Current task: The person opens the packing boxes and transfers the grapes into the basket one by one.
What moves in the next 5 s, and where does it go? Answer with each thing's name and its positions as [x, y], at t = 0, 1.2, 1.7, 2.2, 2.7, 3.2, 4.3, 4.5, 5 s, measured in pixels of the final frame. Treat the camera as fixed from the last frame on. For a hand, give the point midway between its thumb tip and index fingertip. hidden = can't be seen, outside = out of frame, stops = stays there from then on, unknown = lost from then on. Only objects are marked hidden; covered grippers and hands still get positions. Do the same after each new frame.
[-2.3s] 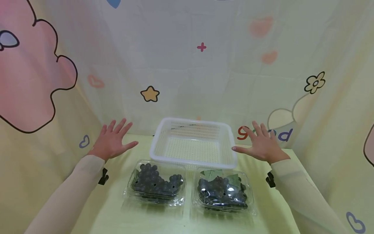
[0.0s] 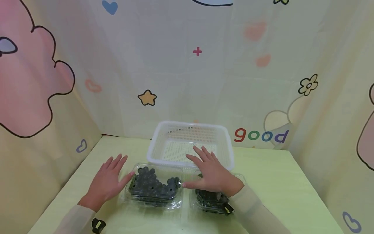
left hand: [136, 161] [137, 169] [137, 170] [136, 174] [135, 174] [136, 175] [136, 179] stops
right hand: [187, 166] [162, 183] [155, 187] [153, 189] [152, 189] [148, 190] [133, 189] stops

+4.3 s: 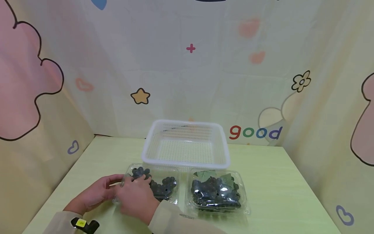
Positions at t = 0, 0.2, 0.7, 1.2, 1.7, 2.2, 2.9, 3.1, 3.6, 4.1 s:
right hand: [128, 190] [125, 191] [126, 191] [127, 191] [134, 188] [152, 191] [163, 192] [163, 192] [164, 192] [164, 185]

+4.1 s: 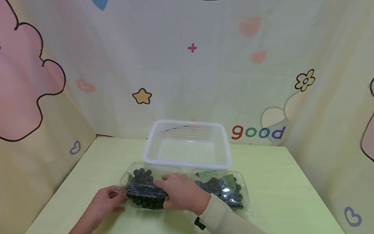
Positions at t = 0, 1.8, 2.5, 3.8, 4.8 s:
clear plastic clamshell box: [150, 188] [116, 182] [113, 183] [105, 186] [101, 192]
bunch of dark grapes: [148, 189] [112, 180] [109, 180] [96, 183] [91, 188]
left hand: [132, 187] [104, 167] [100, 169] [88, 171] [84, 173]
right hand: [165, 186] [148, 155] [146, 161] [143, 169] [148, 190]

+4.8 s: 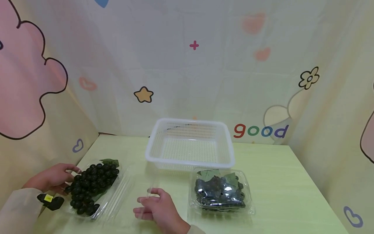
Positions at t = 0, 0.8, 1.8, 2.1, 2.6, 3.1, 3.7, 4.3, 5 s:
clear plastic clamshell box: [103, 190] [106, 189] [107, 188] [106, 188] [106, 188] [107, 189] [107, 188] [116, 190] [126, 193]
bunch of dark grapes: [93, 186] [97, 183] [97, 183] [97, 183] [97, 183] [97, 183] [98, 184] [107, 186] [119, 187]
left hand: [87, 171] [90, 170] [90, 170] [90, 170] [90, 170] [90, 169] [92, 170] [100, 173] [110, 175]
right hand: [150, 189] [158, 188] [160, 188] [153, 181] [136, 174] [127, 178] [129, 181] [138, 182] [150, 183]

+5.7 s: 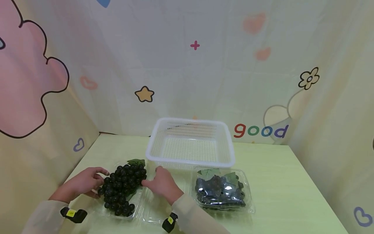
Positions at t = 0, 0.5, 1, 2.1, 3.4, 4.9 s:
bunch of dark grapes: [122, 187] [122, 188] [121, 188] [120, 187] [117, 187] [126, 165]
right hand: [153, 174] [145, 170] [136, 172] [130, 172] [122, 171] [130, 151]

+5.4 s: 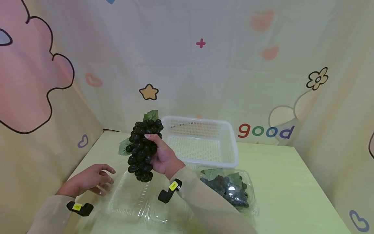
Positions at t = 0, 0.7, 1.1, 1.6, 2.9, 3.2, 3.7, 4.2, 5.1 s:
bunch of dark grapes: [143, 148] [160, 130] [170, 127] [176, 128] [174, 140] [172, 141] [172, 142] stops
left hand: [119, 173] [119, 174] [120, 174] [120, 173] [120, 173] [120, 173] [120, 174] [121, 169] [151, 161]
right hand: [147, 134] [164, 119] [172, 114] [177, 117] [176, 133] [176, 136] [179, 135] [183, 132] [191, 134]

